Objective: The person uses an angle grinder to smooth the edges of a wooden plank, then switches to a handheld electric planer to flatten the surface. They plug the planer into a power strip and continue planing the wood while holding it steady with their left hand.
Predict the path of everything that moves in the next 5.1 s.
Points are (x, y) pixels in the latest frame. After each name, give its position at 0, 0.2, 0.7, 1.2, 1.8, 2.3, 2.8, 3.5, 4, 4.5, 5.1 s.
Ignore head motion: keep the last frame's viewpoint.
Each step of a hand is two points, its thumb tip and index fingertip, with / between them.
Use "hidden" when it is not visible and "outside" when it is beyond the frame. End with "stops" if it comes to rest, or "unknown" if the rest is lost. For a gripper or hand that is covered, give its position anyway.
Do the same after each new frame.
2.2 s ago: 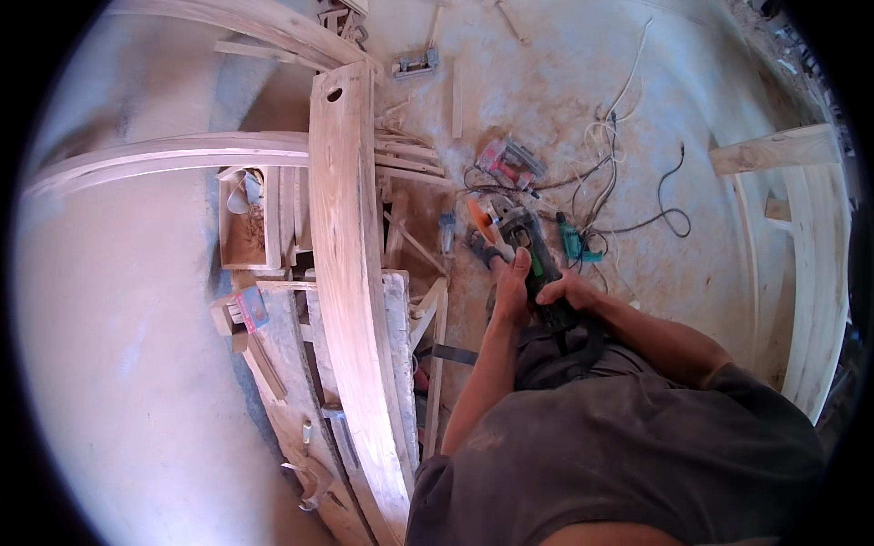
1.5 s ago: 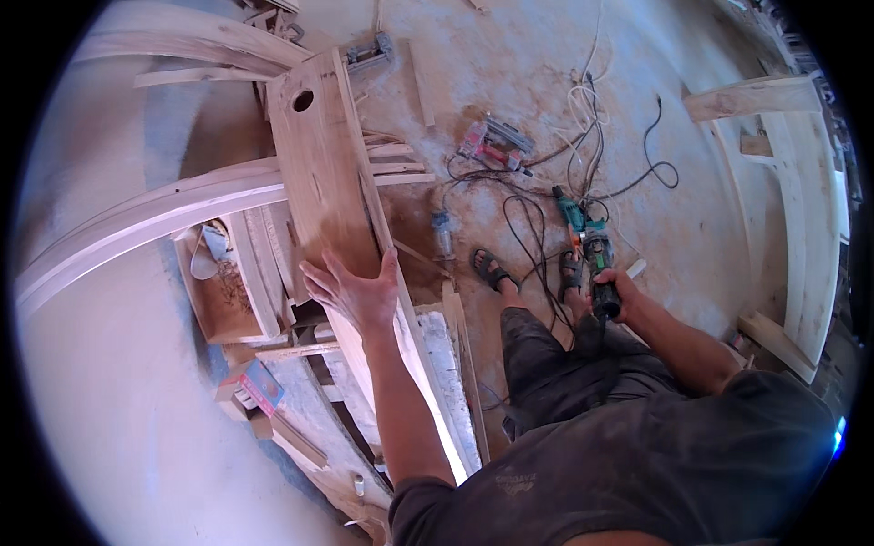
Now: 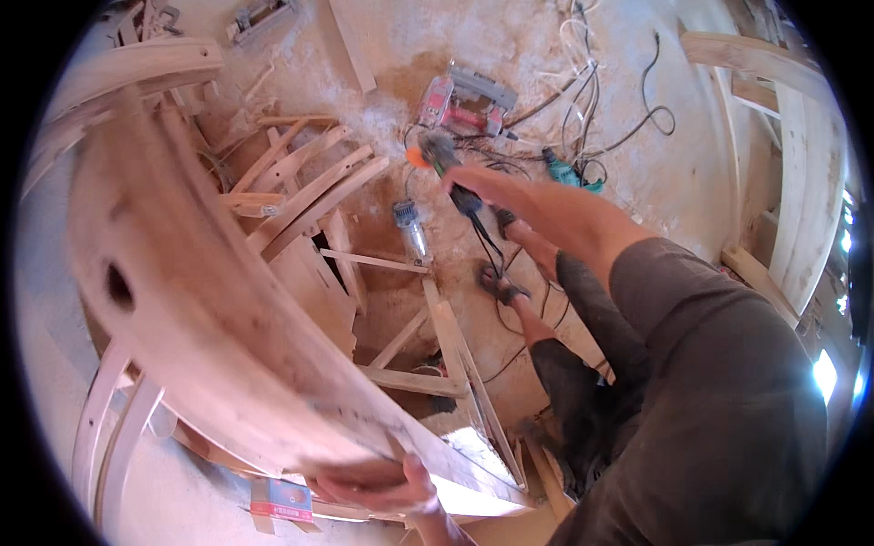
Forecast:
black angle grinder with sanding disc: (445, 164) (381, 130) (383, 130) (393, 97) (385, 130) stops
blue handheld trim router (planer): (411, 229) (411, 229) (411, 229) (411, 229) (440, 200) (524, 314) (583, 448) (590, 516) (583, 510) (622, 499) (586, 508)
router power cord with plug: hidden hidden hidden hidden hidden (524, 245) (614, 414) (725, 470) (674, 473) (650, 507) (752, 360)
left hand: (409, 454)/(313, 472) (398, 445)/(302, 451) (370, 399)/(280, 407) (383, 461)/(298, 471) (379, 437)/(299, 450) (348, 422)/(280, 437) (619, 460)/(604, 441) (604, 507)/(583, 515) (598, 512)/(571, 531) (638, 504)/(608, 522) (585, 513)/(569, 529)
right hand: (448, 186)/(446, 190) (376, 142)/(379, 147) (422, 177)/(427, 188) (457, 185)/(456, 192) (439, 218)/(449, 193) (517, 324)/(516, 324) (598, 451)/(581, 440) (794, 450)/(783, 462) (710, 475)/(706, 478) (649, 512)/(653, 508) (819, 340)/(816, 348)

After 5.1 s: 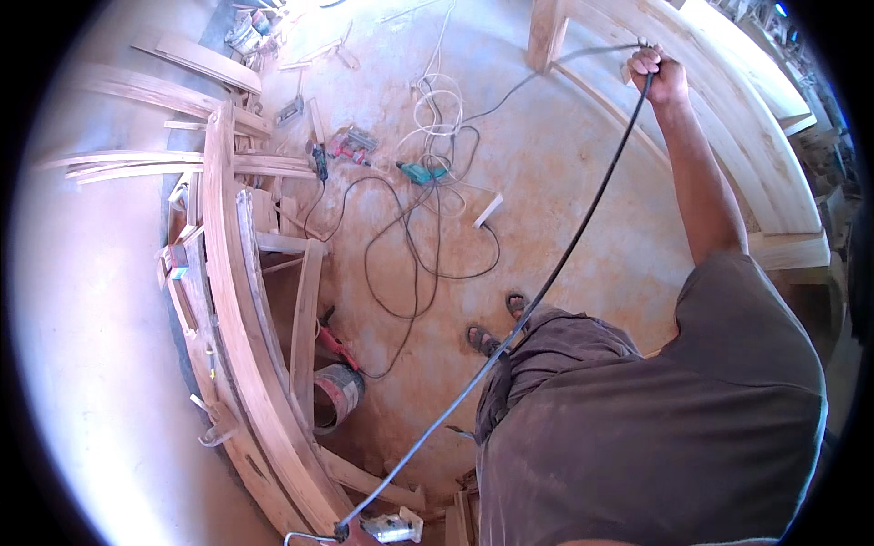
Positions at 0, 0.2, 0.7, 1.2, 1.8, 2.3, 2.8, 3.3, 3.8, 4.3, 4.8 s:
blue handheld trim router (planer): (380, 528) (364, 482) (368, 434) (402, 441) (423, 457) (456, 427) (456, 314) (454, 295) (443, 292) (442, 294) (442, 299)
router power cord with plug: (601, 191) (557, 278) (411, 339) (357, 341) (502, 258) (627, 255) (471, 291) (472, 285) (472, 285) (472, 288) (472, 293)
left hand: (354, 511)/(324, 526) (347, 470)/(311, 473) (386, 434)/(323, 400) (422, 451)/(368, 394) (432, 452)/(409, 443) (462, 421)/(445, 416) (466, 317)/(451, 316) (461, 301)/(442, 302) (449, 293)/(430, 303) (448, 294)/(428, 305) (448, 301)/(425, 310)
right hand: (652, 46)/(651, 48) (568, 158)/(565, 165) (415, 318)/(411, 311) (343, 360)/(339, 353) (517, 178)/(527, 174) (655, 116)/(657, 118) (519, 221)/(521, 220) (480, 195)/(483, 194) (500, 201)/(499, 199) (496, 208)/(495, 208) (489, 217)/(493, 217)

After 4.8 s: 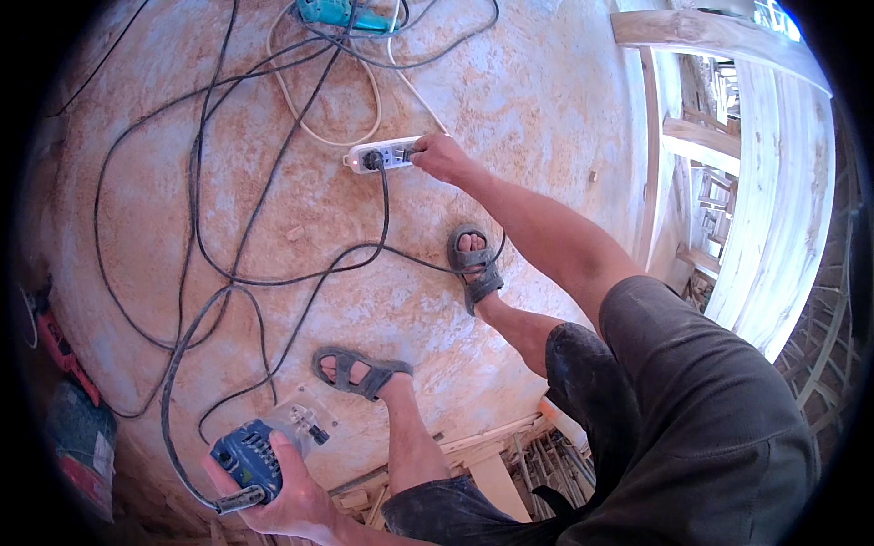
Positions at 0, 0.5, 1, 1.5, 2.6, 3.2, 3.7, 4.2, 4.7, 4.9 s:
blue handheld trim router (planer): (261, 455) (251, 463) (238, 484) (242, 499) (247, 521) (251, 535) outside hidden hidden hidden
white power strip: (395, 154) (395, 154) (399, 170) (397, 181) (395, 203) (395, 213) (391, 227) stops
router power cord with plug: (306, 306) (306, 315) (304, 330) (303, 343) (303, 364) (303, 377) (297, 527) hidden hidden hidden
left hand: (274, 440)/(208, 449) (263, 448)/(202, 453) (251, 468)/(190, 485) (255, 484)/(194, 497) (259, 508)/(203, 519) (262, 522)/(207, 529) outside unknown
right hand: (414, 159)/(417, 161) (402, 165)/(409, 166) (394, 175)/(404, 172) (391, 189)/(400, 184) (389, 216)/(401, 208) (381, 228)/(390, 225) (448, 489)/(432, 459) unknown

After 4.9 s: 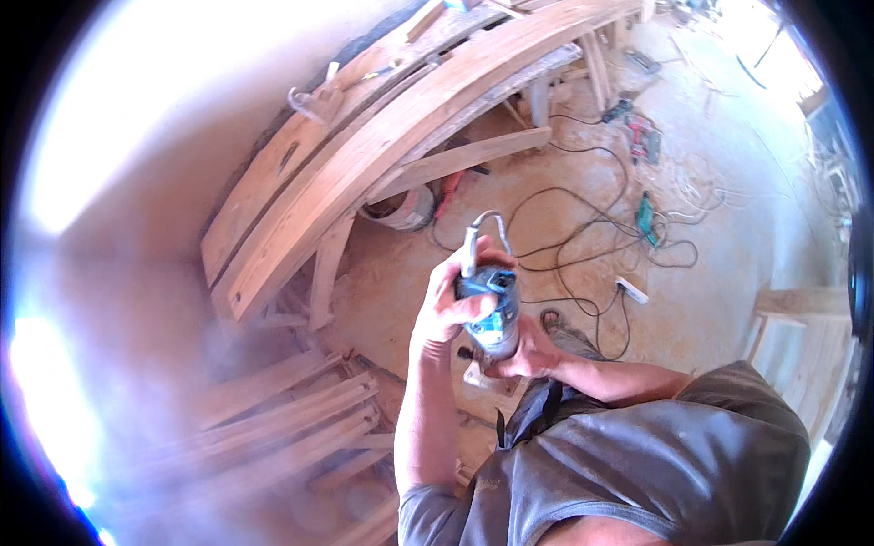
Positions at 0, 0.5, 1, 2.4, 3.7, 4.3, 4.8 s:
blue handheld trim router (planer): (489, 311) (442, 300) (550, 235) (605, 188) (489, 139) (434, 184) (366, 238)
long wooden plank with round end holes: (376, 136) (376, 136) (376, 136) (552, 120) (514, 159) stops
router power cord with plug: (544, 300) (527, 306) (679, 217) (601, 138) (545, 155) (528, 177) (508, 187)
left hand: (490, 308)/(491, 235) (454, 282)/(440, 256) (623, 219)/(580, 181) (364, 251)/(363, 262) (442, 164)/(452, 129) (422, 201)/(444, 183) (378, 236)/(398, 211)
right hand: (487, 371)/(479, 324) (438, 343)/(424, 299) (514, 326)/(483, 250) (561, 184)/(592, 192) (470, 148)/(505, 135) (423, 181)/(456, 170) (371, 229)/(393, 212)

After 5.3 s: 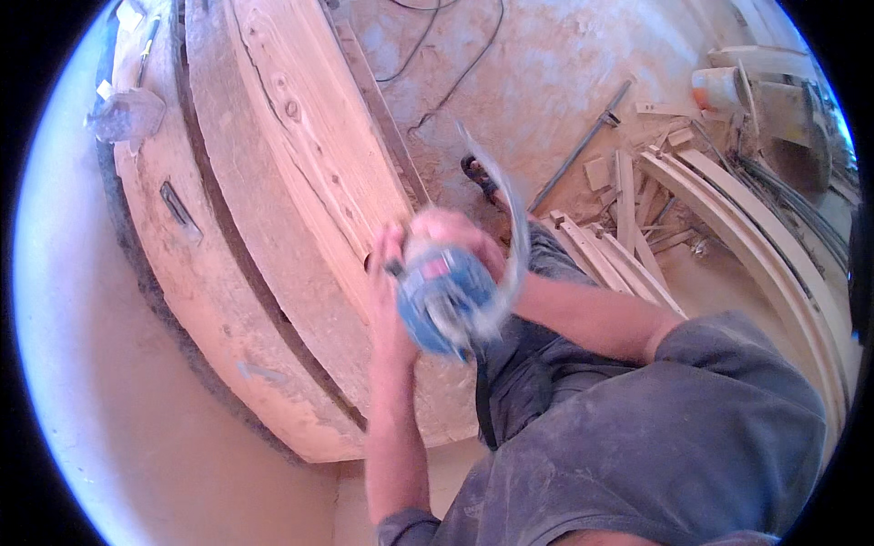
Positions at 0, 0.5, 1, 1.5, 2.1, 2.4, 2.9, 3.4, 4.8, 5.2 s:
blue handheld trim router (planer): (445, 289) (469, 356) (414, 238) (351, 159) (308, 64) (308, 13) outside outside hidden hidden
router power cord with plug: (462, 79) (450, 95) (441, 76) (448, 12) outside outside outside outside hidden hidden
left hand: (438, 278)/(407, 232) (445, 321)/(414, 285) (407, 237)/(386, 192) (379, 165)/(361, 127) (331, 84)/(311, 38) (315, 49)/outside (276, 5)/outside outside unknown
right hand: (429, 293)/(431, 239) (448, 339)/(456, 301) (391, 247)/(388, 186) (335, 173)/(332, 93) (293, 73)/(291, 11) (280, 23)/outside outside outside unknown

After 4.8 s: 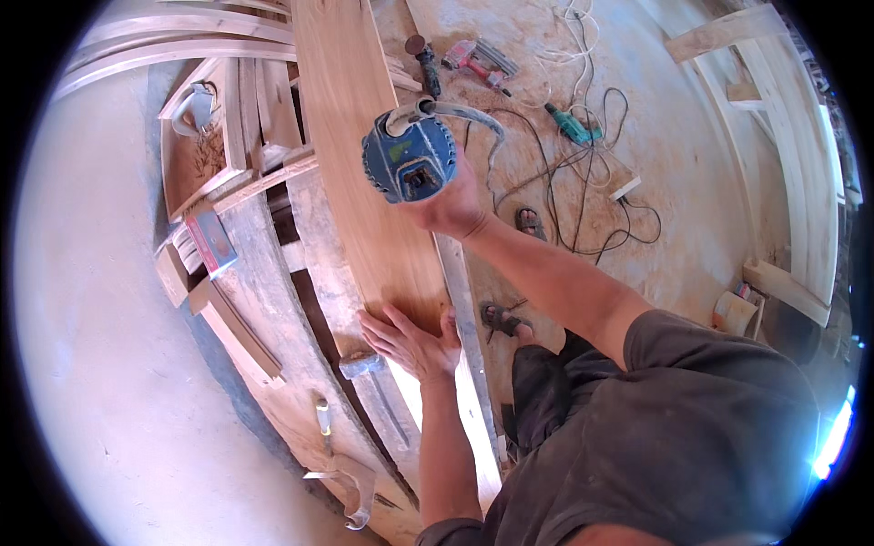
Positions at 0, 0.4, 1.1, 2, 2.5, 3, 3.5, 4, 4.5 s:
blue handheld trim router (planer): (410, 158) (383, 68) (389, 135) outside outside outside outside outside outside
router power cord with plug: (498, 136) (467, 55) (488, 137) outside outside outside outside outside outside
left hand: (447, 311)/(381, 304) (459, 317)/(385, 304) (371, 235)/(335, 250) (341, 152)/(301, 166) (310, 65)/(294, 87) (313, 69)/(302, 93) (315, 72)/(308, 94) (309, 74)/(304, 95) (303, 86)/(301, 105)
right hand: (392, 193)/(405, 143) (373, 107)/(389, 63) (372, 158)/(386, 100) outside outside outside outside outside outside

